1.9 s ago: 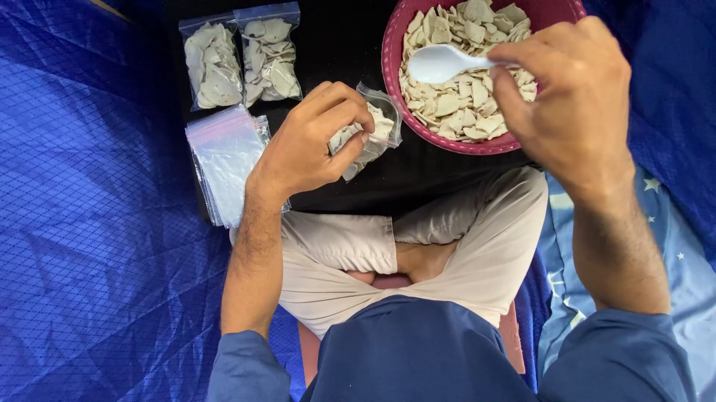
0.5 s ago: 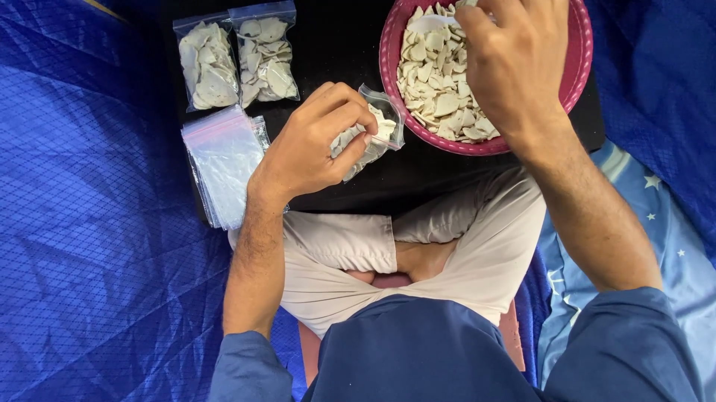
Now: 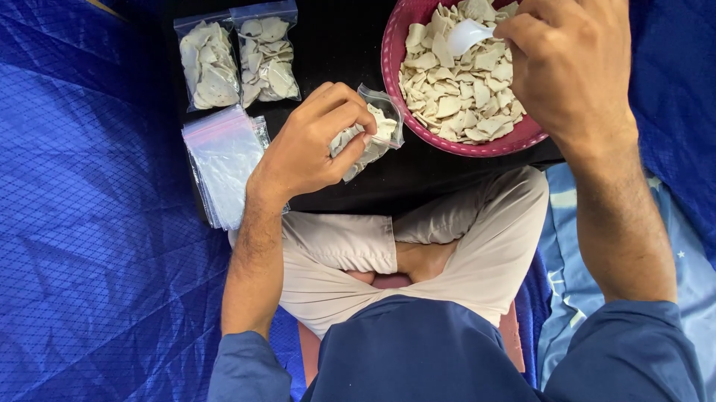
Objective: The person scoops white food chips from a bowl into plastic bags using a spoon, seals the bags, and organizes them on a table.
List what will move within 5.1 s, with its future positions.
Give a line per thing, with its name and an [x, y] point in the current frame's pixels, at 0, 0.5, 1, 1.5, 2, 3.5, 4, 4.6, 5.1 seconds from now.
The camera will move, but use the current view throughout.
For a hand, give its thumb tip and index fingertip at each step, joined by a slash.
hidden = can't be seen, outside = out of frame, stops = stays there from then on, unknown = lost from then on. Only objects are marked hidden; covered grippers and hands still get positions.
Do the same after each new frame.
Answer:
white plastic spoon: [490, 32] [461, 39] [476, 50] [482, 61] [493, 49] [491, 69] stops
clear zip bag of white chips: [368, 134] [369, 134] [369, 134] [370, 135] [369, 135] [362, 118] [331, 122] [337, 111] [325, 123]
left hand: [368, 136]/[369, 135] [367, 137]/[369, 133] [367, 138]/[369, 135] [368, 138]/[370, 134] [368, 138]/[370, 134] [345, 132]/[337, 129] [300, 147]/[304, 95] [344, 149]/[321, 110] [315, 139]/[318, 132]
right hand: [507, 30]/[500, 28] [482, 35]/[468, 25] [495, 51]/[487, 40] [506, 63]/[496, 47] [525, 51]/[520, 38] [363, 184]/[386, 96] [333, 138]/[332, 121] [340, 140]/[345, 99] [344, 150]/[341, 121]

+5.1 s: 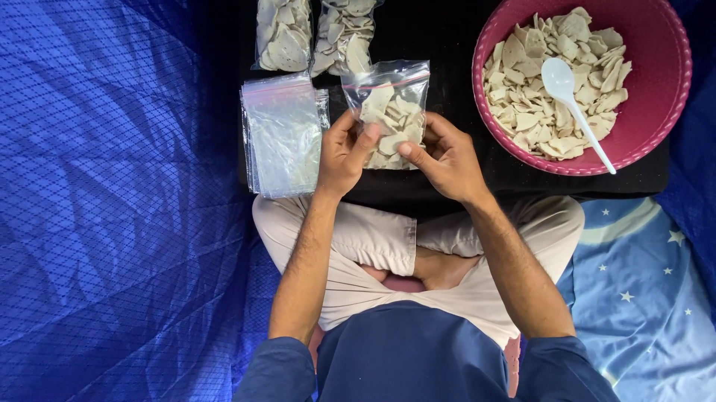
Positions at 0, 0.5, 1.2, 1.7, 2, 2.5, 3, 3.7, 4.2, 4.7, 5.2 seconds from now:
clear zip bag of white chips: [389, 117] [388, 127] [399, 107] [401, 107] [397, 109] [409, 101] [421, 85] [416, 92] [414, 95] [397, 111] [394, 113]
left hand: [378, 131]/[381, 125] [382, 137]/[373, 118] [401, 142]/[389, 111] [395, 150]/[385, 104] [391, 145]/[386, 110] [404, 134]/[395, 96] [407, 120]/[401, 82] [398, 133]/[393, 106] [381, 116]/[385, 90] [385, 118]/[386, 91] [386, 126]/[385, 96]
right hand: [400, 149]/[402, 120] [390, 157]/[396, 121] [395, 160]/[411, 104] [409, 141]/[411, 112] [410, 138]/[414, 102] [404, 147]/[411, 113] [411, 128]/[419, 100] [397, 141]/[412, 97] [403, 141]/[413, 106] [399, 140]/[408, 98] [404, 136]/[414, 93]

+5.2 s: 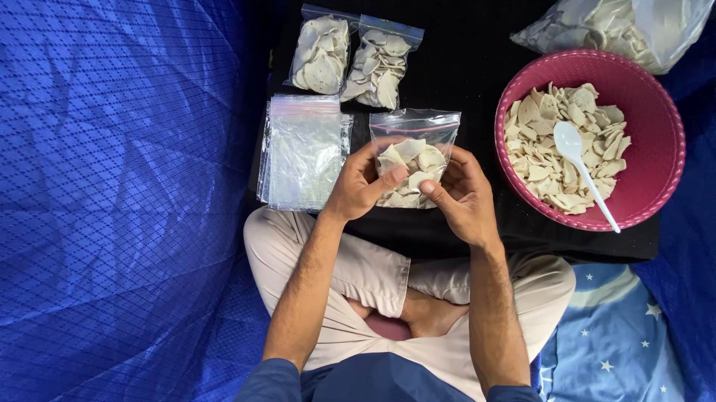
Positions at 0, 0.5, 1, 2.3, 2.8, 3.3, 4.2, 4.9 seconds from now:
clear zip bag of white chips: [412, 161] [412, 166] [421, 158] [436, 143] [450, 136] [456, 133] [459, 127] [478, 122]
left hand: [402, 173]/[405, 143] [410, 175]/[412, 139] [424, 184]/[422, 162] [435, 183]/[429, 166] [433, 187]/[428, 158] [434, 190]/[429, 148] [426, 179]/[421, 138] [427, 178]/[423, 132]
right hand: [418, 185]/[433, 145] [424, 184]/[432, 151] [419, 194]/[442, 146] [428, 195]/[445, 153] [443, 184]/[454, 148] [442, 180]/[450, 153] [450, 174]/[457, 145] [470, 162]/[476, 131]

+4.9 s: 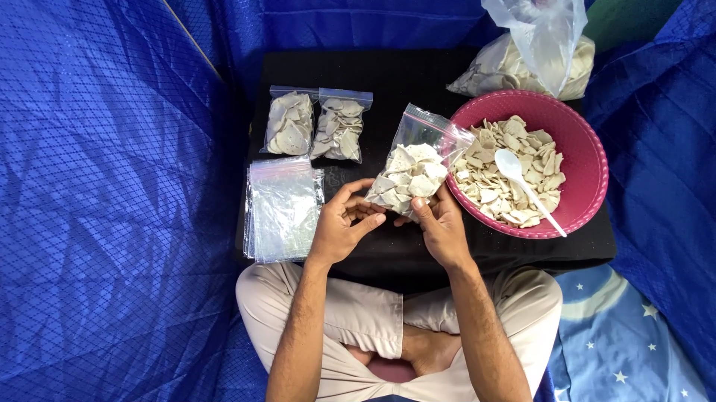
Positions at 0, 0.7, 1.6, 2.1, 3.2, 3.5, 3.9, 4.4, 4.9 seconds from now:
clear zip bag of white chips: [416, 165] [410, 166] [405, 203] [403, 187] [395, 179] [361, 171] [394, 191] [398, 202] [402, 195]
left hand: [384, 218]/[374, 181] [379, 210]/[373, 182] [390, 218]/[382, 188] [382, 211]/[376, 186] [383, 210]/[372, 188] [378, 213]/[366, 184] [374, 217]/[374, 189] [386, 237]/[383, 207] [381, 229]/[374, 193]
right hand: [417, 198]/[418, 173] [402, 211]/[407, 187] [393, 219]/[400, 188] [394, 214]/[403, 192] [394, 225]/[400, 193] [395, 222]/[393, 195] [394, 223]/[398, 199] [396, 235]/[397, 213] [401, 221]/[402, 197]

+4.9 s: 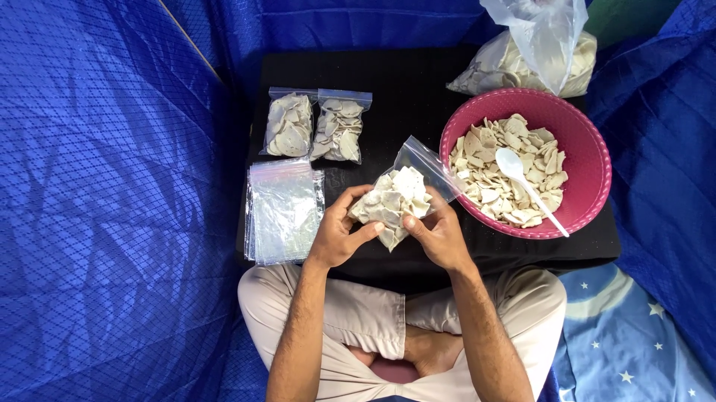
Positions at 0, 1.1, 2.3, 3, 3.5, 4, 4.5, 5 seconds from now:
clear zip bag of white chips: [403, 193] [401, 196] [404, 209] [400, 191] [406, 201] [397, 199] [400, 188] [411, 202]
left hand: [382, 227]/[374, 191] [384, 226]/[382, 206] [385, 234]/[383, 203] [378, 221]/[361, 182] [385, 230]/[358, 175] [392, 231]/[373, 179] [399, 226]/[387, 162] [423, 232]/[417, 155]
right hand: [402, 220]/[402, 195] [415, 212]/[408, 200] [422, 202]/[421, 198] [394, 224]/[403, 210] [382, 236]/[407, 179] [381, 229]/[402, 191] [397, 227]/[417, 186] [466, 246]/[468, 218]

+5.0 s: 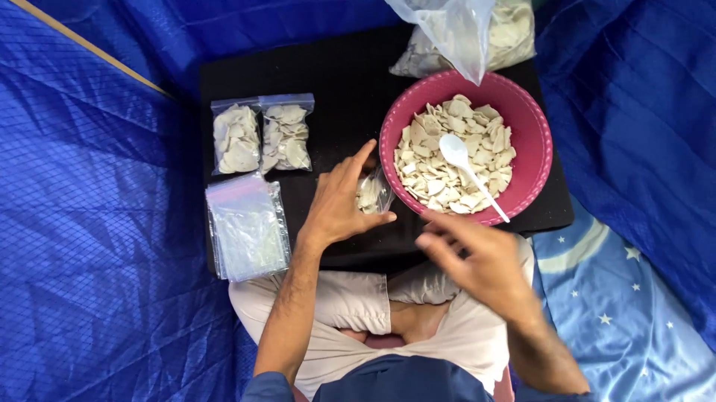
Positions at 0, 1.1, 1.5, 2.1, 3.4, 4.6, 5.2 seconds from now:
white plastic spoon: [470, 173] [444, 143] [455, 153] [426, 184] [470, 135] [433, 187] [406, 192]
clear zip bag of white chips: [374, 192] [356, 194] [360, 197] [362, 198] [366, 201] stops
left hand: [390, 221]/[373, 142] [381, 216]/[330, 142] [384, 218]/[338, 146] [386, 217]/[343, 148] [383, 219]/[347, 156] stops
right hand: [423, 242]/[423, 214] [458, 145]/[461, 146] [473, 161]/[464, 154] [443, 193]/[436, 182] [487, 142]/[478, 128] [448, 194]/[440, 184] [417, 197]/[416, 190]

